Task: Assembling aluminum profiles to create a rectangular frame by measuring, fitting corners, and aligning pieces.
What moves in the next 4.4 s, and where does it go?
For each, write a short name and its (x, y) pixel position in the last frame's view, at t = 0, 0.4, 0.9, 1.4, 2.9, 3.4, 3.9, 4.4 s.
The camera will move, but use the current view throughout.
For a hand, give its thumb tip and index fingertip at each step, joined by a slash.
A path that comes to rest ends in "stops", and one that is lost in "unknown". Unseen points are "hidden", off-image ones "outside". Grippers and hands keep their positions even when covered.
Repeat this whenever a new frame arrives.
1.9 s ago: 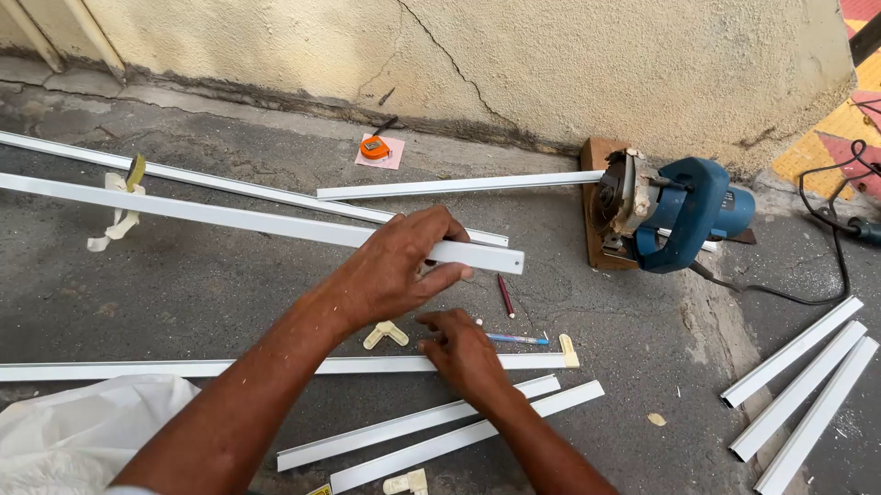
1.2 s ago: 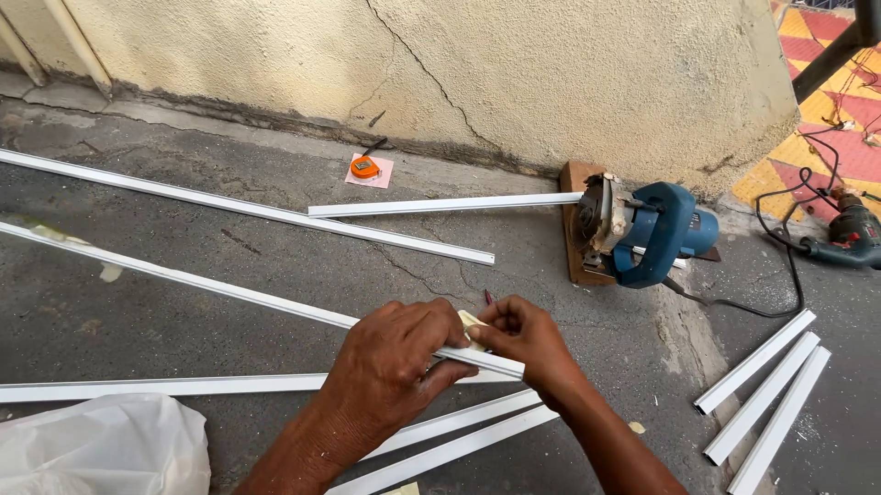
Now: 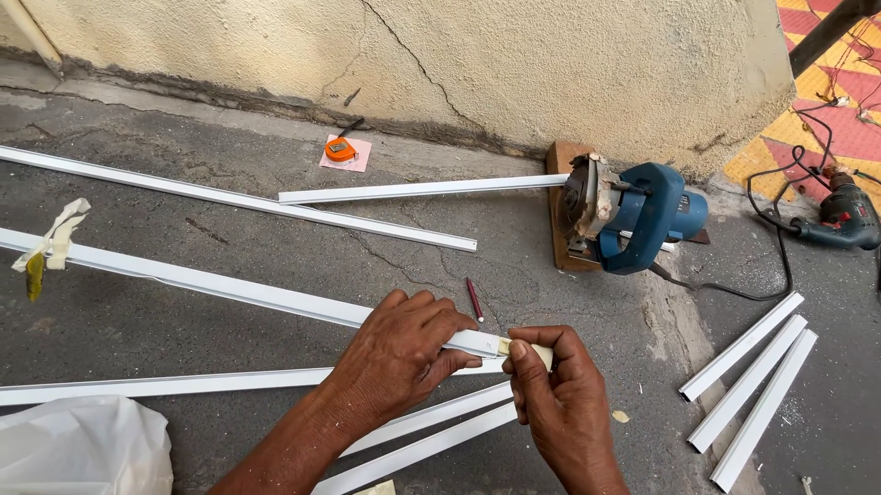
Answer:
long white aluminum profile: (234, 289) (245, 293) (250, 311) (239, 330) (223, 318) (229, 292) outside (387, 332)
cream plastic corner connector: (531, 352) (532, 356) (525, 387) (516, 402) (553, 377) (562, 375) hidden hidden
crumpled masking tape strip: (58, 234) (56, 235) (74, 247) (59, 264) (61, 293) (27, 242) (477, 8) (323, 337)
left hand: (475, 370)/(468, 335) (480, 369)/(468, 338) (483, 403)/(470, 367) (491, 430)/(484, 390) (459, 356)/(431, 289) (71, 235)/(78, 243) (305, 52)/(308, 8) (304, 352)/(294, 324)
right hand: (519, 350)/(513, 340) (515, 345)/(512, 343) (523, 340)/(509, 360) (511, 353)/(494, 355) (528, 343)/(521, 341) (546, 348)/(536, 334) (614, 327)/(576, 287) (766, 351)/(731, 337)

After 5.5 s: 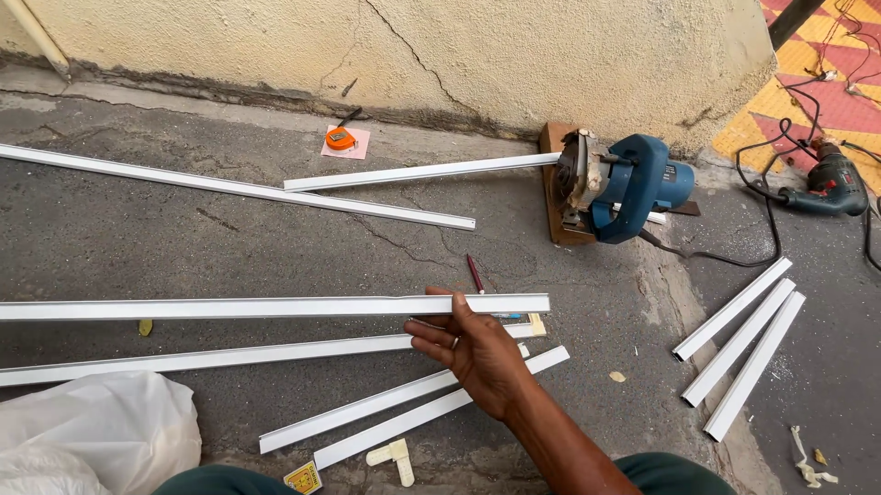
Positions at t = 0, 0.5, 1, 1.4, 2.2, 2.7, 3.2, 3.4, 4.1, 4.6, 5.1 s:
long white aluminum profile: (248, 308) (254, 309) (239, 292) (253, 282) (264, 283) (266, 285) (271, 297) (272, 294) (265, 312) (266, 317) (270, 323)
cream plastic corner connector: (394, 454) (394, 454) (384, 454) (461, 345) (522, 265) (514, 274) (520, 287) (519, 287) (511, 290) (520, 294) (519, 305)
right hand: (453, 295)/(431, 292) (434, 323)/(414, 347) (400, 463)/(394, 432) (461, 363)/(462, 351) (522, 281)/(529, 261) (515, 290)/(512, 288) (520, 306)/(515, 305) (517, 304)/(511, 306) (510, 309)/(503, 309) (682, 238)/(595, 252) (586, 240)/(506, 249)

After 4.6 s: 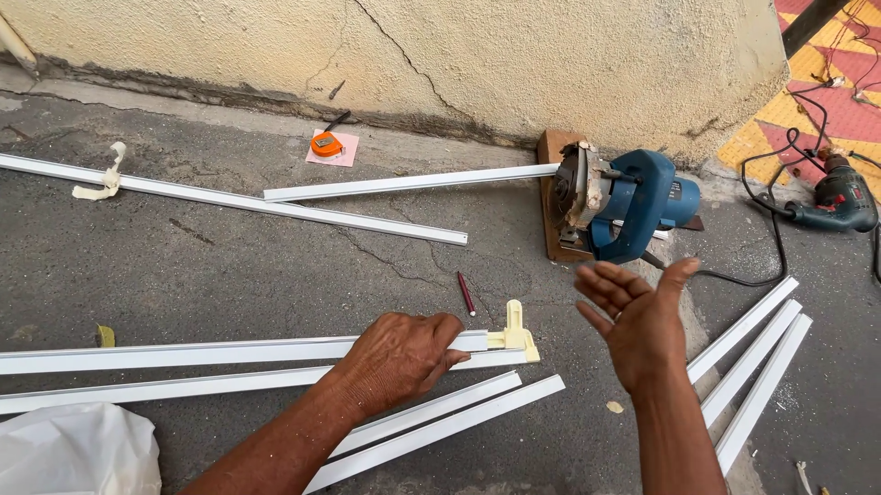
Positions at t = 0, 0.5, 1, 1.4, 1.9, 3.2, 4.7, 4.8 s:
long white aluminum profile: (227, 353) (232, 360) (221, 359) (217, 331) (213, 342) (221, 359) (234, 358) (231, 356)
cream plastic corner connector: (511, 330) (510, 342) (517, 343) (593, 289) (518, 310) (504, 342) stops
short white aluminum profile: (392, 424) (392, 424) (392, 424) (392, 424) (392, 424) (426, 466) (552, 300) (587, 286)
left hand: (463, 359)/(445, 347) (479, 379)/(460, 360) (489, 381)/(468, 361) (343, 346)/(336, 310) (348, 341)/(347, 322) (348, 361)/(345, 343) stops
right hand: (689, 264)/(592, 273) (584, 266)/(496, 270) (545, 275)/(495, 290) (586, 295)/(593, 291) (533, 343)/(538, 338) (548, 411)/(546, 399) (620, 340)/(630, 330) (687, 329)/(697, 318)

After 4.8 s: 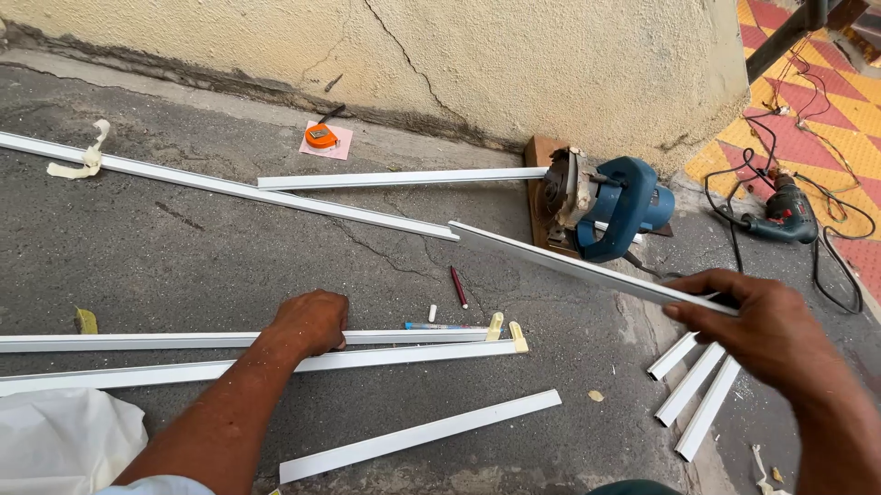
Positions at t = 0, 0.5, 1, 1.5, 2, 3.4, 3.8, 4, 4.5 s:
long white aluminum profile: (227, 340) (233, 344) (239, 338) (240, 339) (242, 339) (225, 326) (252, 341) (276, 344) (269, 350)
short white aluminum profile: (585, 269) (598, 202) (650, 221) (630, 193) (626, 187) (619, 232) (648, 228) (702, 247) (702, 247)
left hand: (339, 348)/(337, 330) (337, 344)/(340, 327) (329, 328)/(342, 320) (331, 325)/(345, 318) (332, 327)/(346, 318) (290, 317)/(297, 311) (328, 333)/(334, 330) (368, 336)/(373, 332) (374, 342)/(384, 334)
right hand: (669, 311)/(676, 301) (577, 216)/(580, 205) (544, 290)/(544, 280) (533, 287)/(530, 276) (529, 288)/(526, 278) (517, 324)/(513, 311) (548, 324)/(548, 311) (584, 325)/(586, 314) (586, 347)/(590, 322)

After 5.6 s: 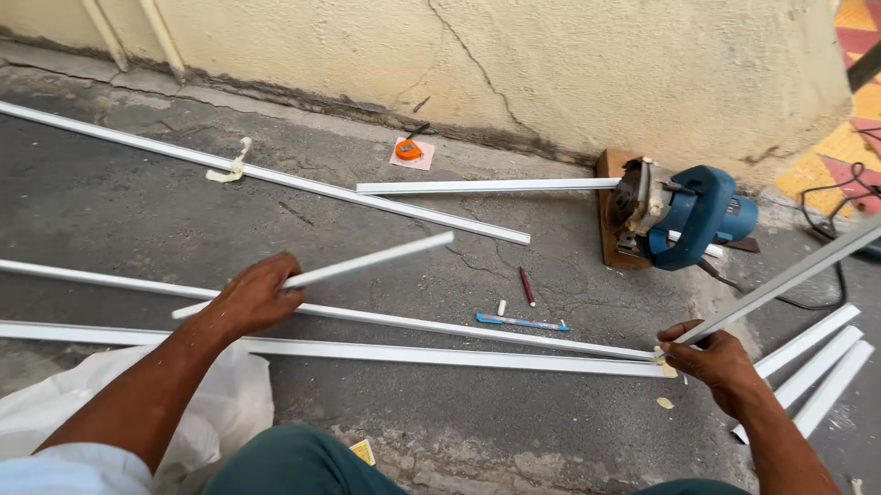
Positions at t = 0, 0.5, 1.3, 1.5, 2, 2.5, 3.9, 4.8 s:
long white aluminum profile: (310, 309) (384, 313) (372, 327) (446, 338) (538, 332) (546, 333) (482, 325) (476, 323)
short white aluminum profile: (791, 278) outside (810, 301) (810, 301) hidden hidden hidden hidden
short white aluminum profile: (317, 275) (306, 307) (463, 322) (503, 324) (397, 297) (428, 313) (136, 124) (148, 125)
left hand: (298, 297)/(292, 288) (320, 322)/(310, 310) (450, 337)/(448, 315) (479, 342)/(478, 328) (391, 325)/(386, 304) (408, 334)/(407, 317) (177, 169)/(199, 191) (191, 174)/(208, 193)
right hand: (668, 349)/(666, 338) (687, 327)/(717, 318) (535, 353)/(551, 336) (519, 350)/(522, 329) (585, 343)/(586, 336) (461, 340)/(462, 320) (459, 334)/(459, 322) (466, 335)/(467, 323)

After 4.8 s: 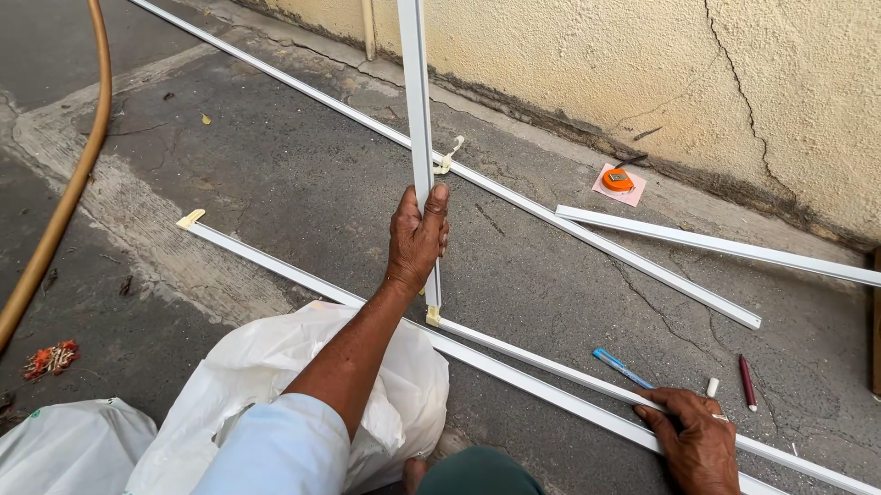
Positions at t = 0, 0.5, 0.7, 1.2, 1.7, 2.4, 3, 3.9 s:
long white aluminum profile: (674, 414) (673, 415) (673, 416) (677, 417) (679, 416) (709, 426) stops
long white aluminum profile with corner connectors: (502, 371) (502, 371) (502, 371) (502, 371) (502, 371) (502, 371) (522, 393) (503, 260)
short white aluminum profile: (420, 138) (428, 140) (433, 141) (417, 147) (440, 189) (428, 189) (431, 214) (424, 218)
left hand: (442, 188)/(441, 206) (448, 192)/(444, 211) (452, 193)/(447, 213) (443, 202)/(443, 219) (450, 232)/(446, 242) (443, 218)/(428, 206) (439, 121)/(445, 155) (467, 95)/(459, 83)
right hand: (640, 415)/(643, 402) (639, 414)/(641, 402) (638, 416)/(640, 403) (638, 415)/(640, 402) (636, 414)/(638, 401) (636, 411)/(638, 399) (541, 422)/(555, 384) (653, 399)/(656, 357)

